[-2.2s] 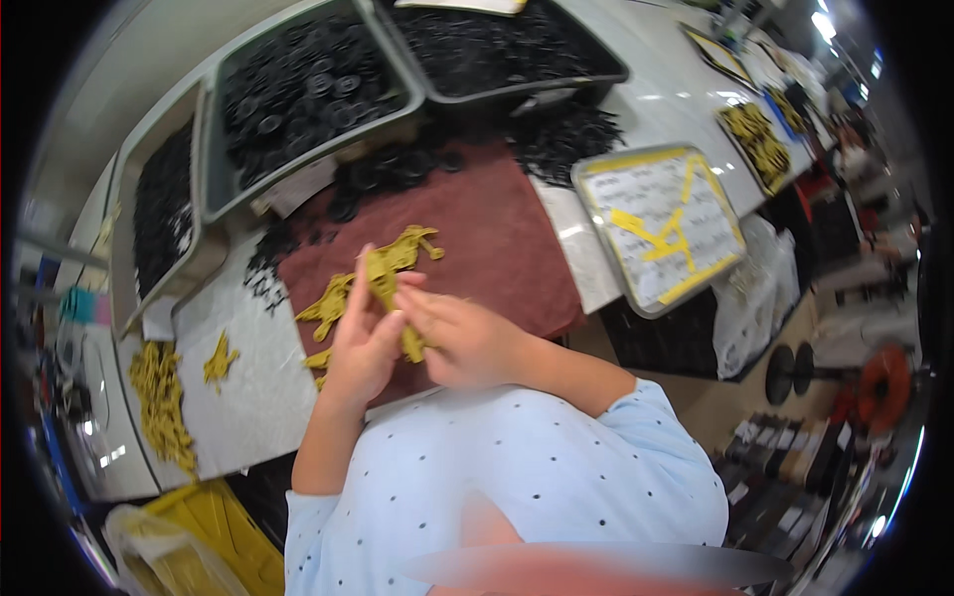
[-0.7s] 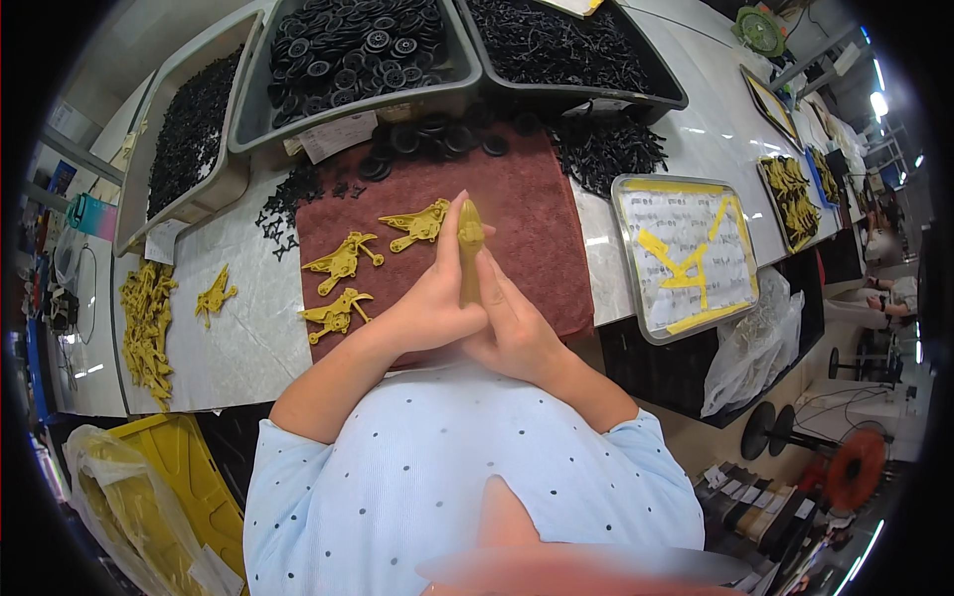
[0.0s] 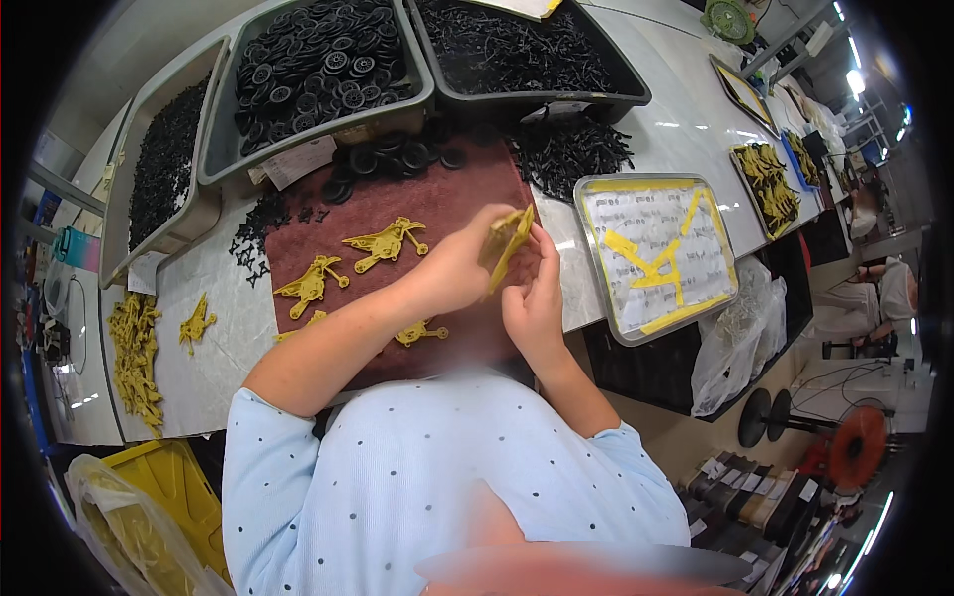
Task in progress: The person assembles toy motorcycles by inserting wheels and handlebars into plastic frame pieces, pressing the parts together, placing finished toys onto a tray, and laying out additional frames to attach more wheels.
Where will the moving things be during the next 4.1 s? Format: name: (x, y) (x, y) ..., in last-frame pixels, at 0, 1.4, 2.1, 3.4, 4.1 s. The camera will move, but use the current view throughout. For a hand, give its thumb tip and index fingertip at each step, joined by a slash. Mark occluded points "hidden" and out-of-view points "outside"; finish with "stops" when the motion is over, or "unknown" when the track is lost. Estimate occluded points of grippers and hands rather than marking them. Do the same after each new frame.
yellow motorcycle frame half: (507, 235) (493, 222) stops
yellow motorcycle frame half: (516, 243) (496, 312) stops
black toy handlebar: hidden hidden (537, 159) (502, 205) (504, 208)
left hand: (491, 268)/(517, 211) (457, 228)/(463, 212) (452, 239)/(460, 222) (480, 265)/(494, 229) (481, 263)/(488, 229)
right hand: (520, 282)/(533, 225) (522, 253)/(513, 238) (539, 161)/(540, 155) (512, 208)/(511, 202) (511, 210)/(512, 206)

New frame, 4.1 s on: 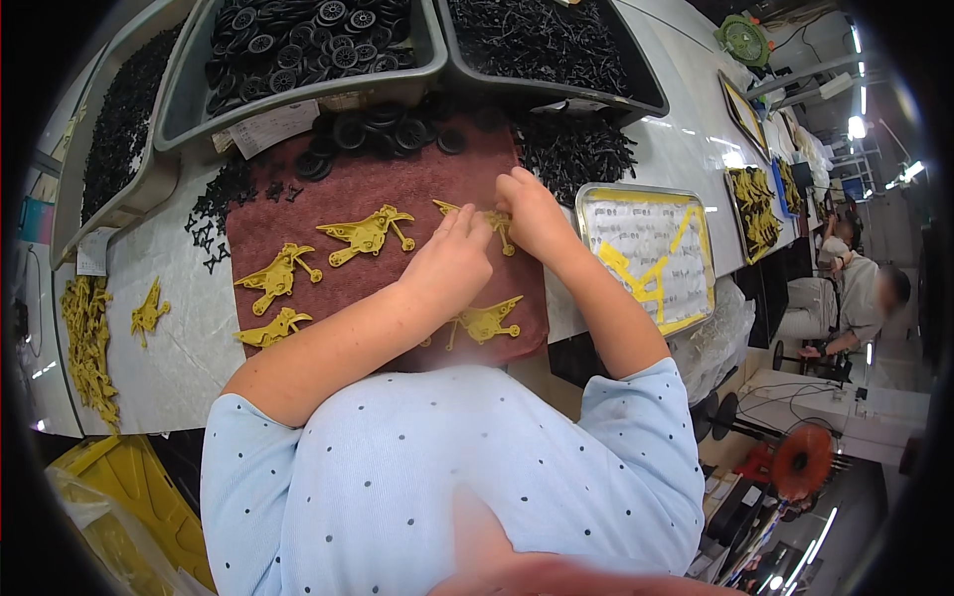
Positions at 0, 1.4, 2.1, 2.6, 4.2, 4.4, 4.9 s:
black toy handlebar: hidden hidden hidden (563, 152) (385, 200) stops
left hand: (466, 260)/(478, 224) (459, 265)/(475, 230) (461, 265)/(476, 229) (453, 262)/(481, 231) (392, 288)/(388, 239) stops
right hand: (504, 204)/(506, 201) (495, 209)/(494, 204) (506, 214)/(506, 209) (573, 156)/(565, 148) (405, 198)/(403, 189) (406, 201)/(403, 192) (411, 203)/(399, 197)

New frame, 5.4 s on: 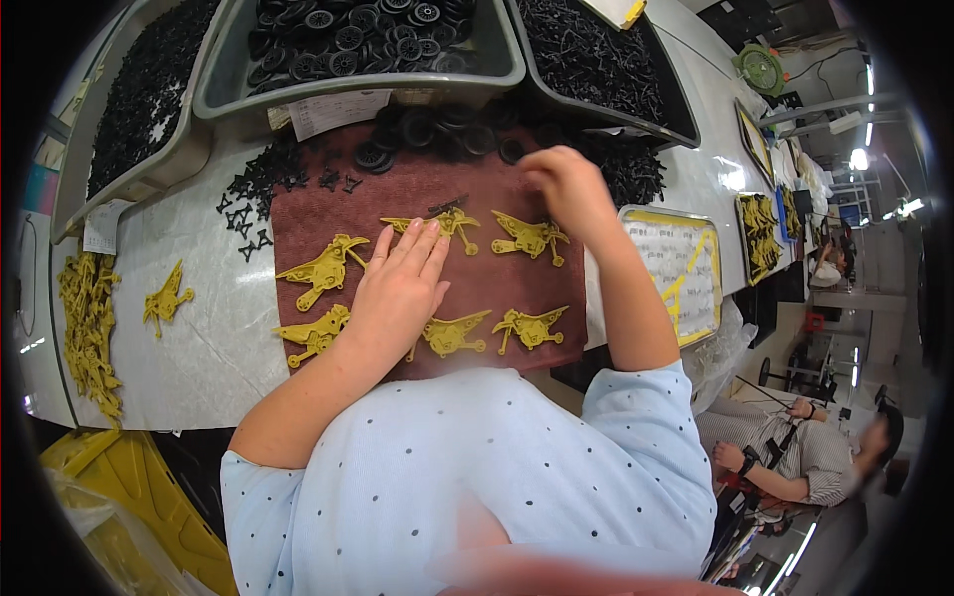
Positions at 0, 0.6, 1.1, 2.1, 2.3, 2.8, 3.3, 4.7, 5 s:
black toy handlebar: hidden (588, 179) (340, 215) (337, 235) (339, 236) (336, 237) hidden (342, 223) (342, 223)
black toy wheel: hidden hidden hidden hidden hidden hidden (419, 124) (370, 269) (370, 271)
left hand: (440, 284)/(444, 238) (363, 287)/(362, 259) (363, 294)/(351, 263) (365, 297)/(349, 266) (366, 298)/(351, 269) (359, 291)/(351, 263) (360, 216)/(363, 213) (294, 288)/(292, 273) (294, 278)/(293, 266)
right hand: (535, 175)/(526, 166) (591, 177)/(602, 174) (361, 206)/(354, 203) (351, 228)/(352, 221) (352, 229)/(351, 220) (351, 229)/(345, 218) (427, 145)/(414, 108) (388, 249)/(390, 234) (399, 241)/(402, 228)

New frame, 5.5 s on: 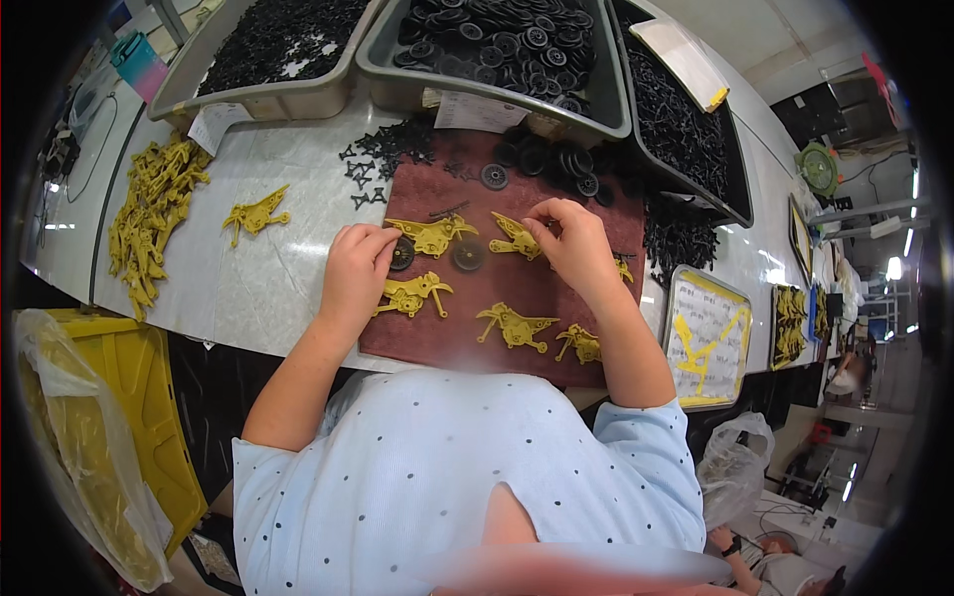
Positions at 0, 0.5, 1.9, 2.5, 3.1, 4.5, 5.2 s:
black toy wheel: (398, 252) hidden hidden hidden (418, 244) stops
black toy wheel: (493, 176) (491, 178) (434, 238) (445, 258) (496, 244) stops
black toy wheel: hidden hidden (598, 221) (573, 258) (579, 260) (561, 265) (561, 265)
black toy wheel: hidden hidden hidden (631, 188) (631, 188) (620, 207) (614, 211)
left hand: (390, 246)/(394, 234) (483, 183)/(486, 171) (447, 248)/(446, 213) (458, 276)/(449, 237) (494, 264)/(497, 219) (489, 256)/(491, 240) (428, 257)/(448, 225)
right hand: (528, 226)/(534, 217) (561, 173)/(581, 150) (592, 216)/(594, 202) (578, 250)/(580, 243) (583, 253)/(586, 244) (609, 215)/(611, 206) (620, 214)/(618, 203)

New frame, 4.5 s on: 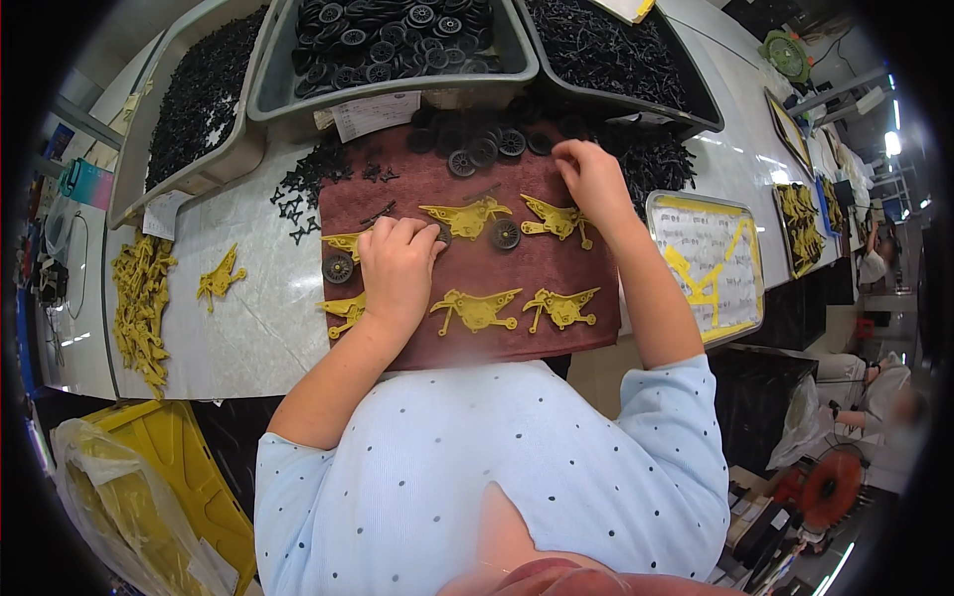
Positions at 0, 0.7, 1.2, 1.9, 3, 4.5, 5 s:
black toy wheel: (565, 152) (556, 158) (593, 220) (587, 240) (582, 244) hidden hidden
black toy wheel: hidden hidden (464, 162) (469, 149) (527, 237) stops
left hand: (438, 245)/(434, 229) (381, 264)/(388, 228) (398, 259)/(411, 221) (484, 164)/(485, 127) (521, 251)/(529, 220) (475, 246)/(489, 207) (440, 233)/(451, 203)
right hand: (558, 163)/(558, 153) (566, 160)/(563, 148) (599, 210)/(599, 204) (594, 233)/(594, 225) (591, 243)/(596, 233) (541, 246)/(535, 225) (540, 245)/(536, 221)

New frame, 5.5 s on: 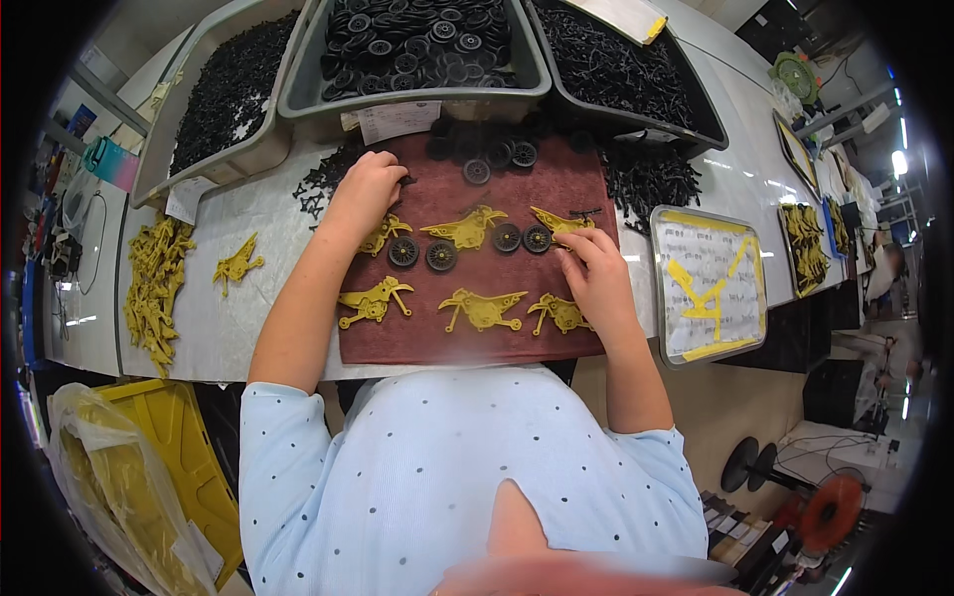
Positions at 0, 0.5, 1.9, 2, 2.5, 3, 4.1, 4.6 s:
small black toy kickstand: (405, 179) (377, 170) hidden hidden hidden hidden (582, 252) (580, 253)
left hand: (393, 186)/(402, 172) (373, 172)/(377, 166) (543, 221)/(535, 219) (544, 222)/(536, 221) (541, 225)/(545, 223) stops
right hand: (562, 255)/(563, 238) (473, 206)/(461, 192) (572, 259)/(576, 257) (572, 260)/(576, 259) (572, 256)/(578, 261) (584, 255)/(588, 251) (589, 260)/(590, 257) (581, 261)/(586, 255)

